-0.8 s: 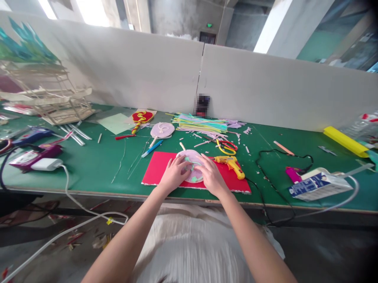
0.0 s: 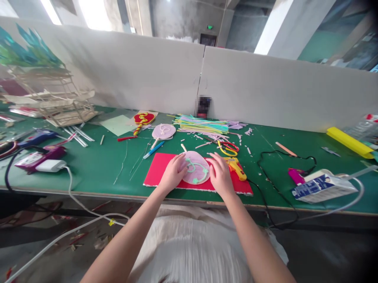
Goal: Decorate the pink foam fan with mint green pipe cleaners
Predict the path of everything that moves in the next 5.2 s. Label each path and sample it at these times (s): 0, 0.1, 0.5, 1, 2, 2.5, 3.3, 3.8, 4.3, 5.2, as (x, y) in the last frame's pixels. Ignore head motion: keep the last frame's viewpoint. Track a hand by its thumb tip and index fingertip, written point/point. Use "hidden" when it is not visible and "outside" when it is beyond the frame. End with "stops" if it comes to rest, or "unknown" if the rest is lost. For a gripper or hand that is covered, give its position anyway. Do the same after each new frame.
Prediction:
pink fan with mint green swirl: (194, 167) (195, 168) (195, 167) (195, 168) (193, 168) (192, 162) (190, 143) (191, 155) (191, 158) (192, 169)
yellow hot glue gun: (234, 165) (234, 165) (234, 165) (234, 164) (239, 158) stops
left hand: (186, 168)/(187, 154) (183, 166)/(184, 154) (183, 166)/(183, 155) (184, 166)/(183, 155) (183, 165)/(182, 155) (183, 157)/(182, 142) (180, 152)/(183, 147) (180, 153)/(182, 151) (178, 150)/(180, 151) (184, 153)/(186, 152)
right hand: (213, 167)/(206, 160) (221, 166)/(216, 158) (248, 169)/(249, 170) (239, 171)/(241, 171) (209, 166)/(208, 171) (211, 163)/(209, 169) (211, 152)/(208, 153) (206, 157)/(203, 160) (202, 160)/(199, 160) (200, 162)/(198, 161)

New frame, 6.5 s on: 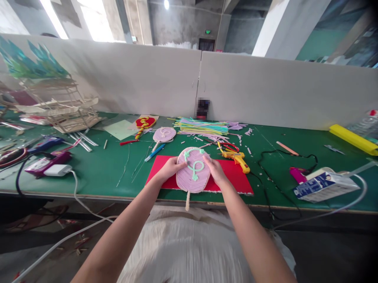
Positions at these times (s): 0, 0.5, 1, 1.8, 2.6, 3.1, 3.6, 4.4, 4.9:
pink fan with mint green swirl: (193, 170) (195, 167) (199, 161) (199, 160) (198, 162) (197, 159) (195, 159) (205, 154) (241, 163)
left hand: (190, 164)/(189, 164) (190, 163)/(191, 163) (196, 152)/(195, 154) (196, 160)/(195, 158) (197, 161)/(195, 159) (191, 154)/(191, 156) (191, 153)/(190, 155) (182, 150)/(189, 156) (185, 149)/(191, 155)
right hand: (204, 157)/(201, 161) (204, 158)/(202, 156) (210, 154)/(207, 152) (208, 153)/(207, 150) (205, 155)/(205, 152) (204, 158)/(204, 152) (208, 153)/(206, 154) (219, 153)/(216, 153) (224, 157)/(224, 156)

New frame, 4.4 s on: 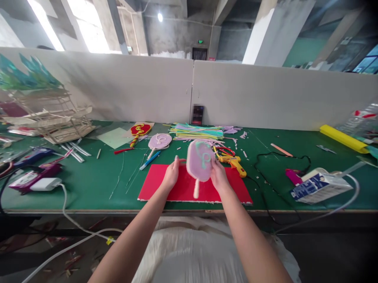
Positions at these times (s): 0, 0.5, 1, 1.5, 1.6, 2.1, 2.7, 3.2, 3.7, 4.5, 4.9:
pink fan with mint green swirl: (201, 160) (237, 168) (198, 168) (197, 167) (199, 171) (199, 177) (199, 178) (199, 174) (203, 173) stops
yellow hot glue gun: (234, 163) (234, 163) (234, 163) (234, 163) (234, 163) (234, 163) (234, 163) (234, 163) (233, 161) (219, 160) (212, 163)
left hand: (177, 157)/(185, 162) (180, 157)/(186, 162) (184, 161)/(186, 163) (186, 163)/(185, 164) (187, 165)/(186, 165) (191, 168)/(189, 169) (190, 166)/(190, 168) (179, 158)/(184, 163) (189, 166)/(188, 168) stops
right hand: (215, 159)/(212, 159) (219, 162)/(220, 162) (214, 158)/(211, 162) (208, 161)/(201, 161) (214, 158)/(204, 158) (208, 159)/(207, 157) (208, 159)/(206, 158) (205, 167)/(203, 159) (232, 164)/(239, 162) (218, 169)/(223, 167) (215, 173)/(217, 167)

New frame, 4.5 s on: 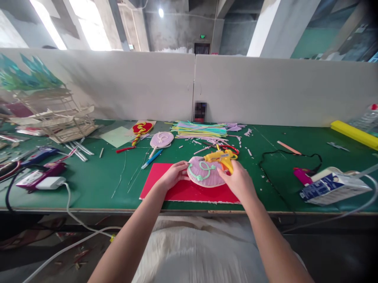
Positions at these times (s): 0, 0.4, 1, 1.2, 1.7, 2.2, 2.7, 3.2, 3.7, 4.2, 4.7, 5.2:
yellow hot glue gun: (223, 158) (215, 161) (216, 161) (216, 161) (216, 161) (216, 162) (215, 159) (225, 159) (228, 159) (228, 159) (253, 151) (255, 160)
left hand: (189, 165)/(189, 166) (189, 165)/(189, 166) (189, 165)/(188, 167) (189, 165)/(188, 167) (189, 166)/(189, 167) (190, 166)/(189, 166) (190, 166)/(190, 167) (193, 166)/(191, 168) (196, 171)/(194, 169) stops
right hand: (221, 168)/(227, 166) (218, 172)/(221, 166) (220, 171)/(220, 165) (221, 171)/(220, 165) (220, 171)/(220, 165) (222, 171)/(220, 165) (224, 170)/(221, 160) (225, 170)/(228, 164) (226, 169)/(229, 166) (224, 169)/(228, 168) (246, 159)/(252, 161) (251, 164)/(258, 164)

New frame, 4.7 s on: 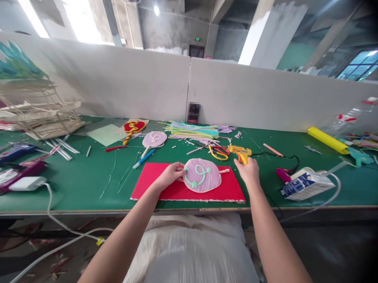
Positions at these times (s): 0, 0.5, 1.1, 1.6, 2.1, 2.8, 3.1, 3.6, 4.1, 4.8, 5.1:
yellow hot glue gun: (242, 153) (243, 161) stops
mint green pipe cleaner: hidden hidden hidden hidden hidden hidden hidden hidden (186, 132) (192, 151) (192, 152)
right hand: (236, 160)/(241, 162) (240, 165)/(246, 165) (211, 158)/(209, 159) (201, 169)/(202, 176) (203, 148)/(202, 139) (207, 138)/(207, 138) (205, 136)/(205, 135) (206, 133)/(203, 134) (202, 135)/(202, 137) (211, 154)/(209, 154) (206, 153)/(203, 158)

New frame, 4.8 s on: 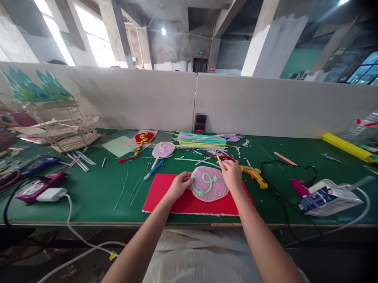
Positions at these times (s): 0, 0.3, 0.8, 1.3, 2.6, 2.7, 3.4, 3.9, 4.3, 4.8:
pink fan with mint green swirl: (210, 183) (210, 187) (205, 197) (200, 206) stops
right hand: (220, 164)/(219, 164) (216, 163)/(213, 168) (210, 181)/(211, 184) (197, 178)/(198, 181) (196, 179)/(199, 181) stops

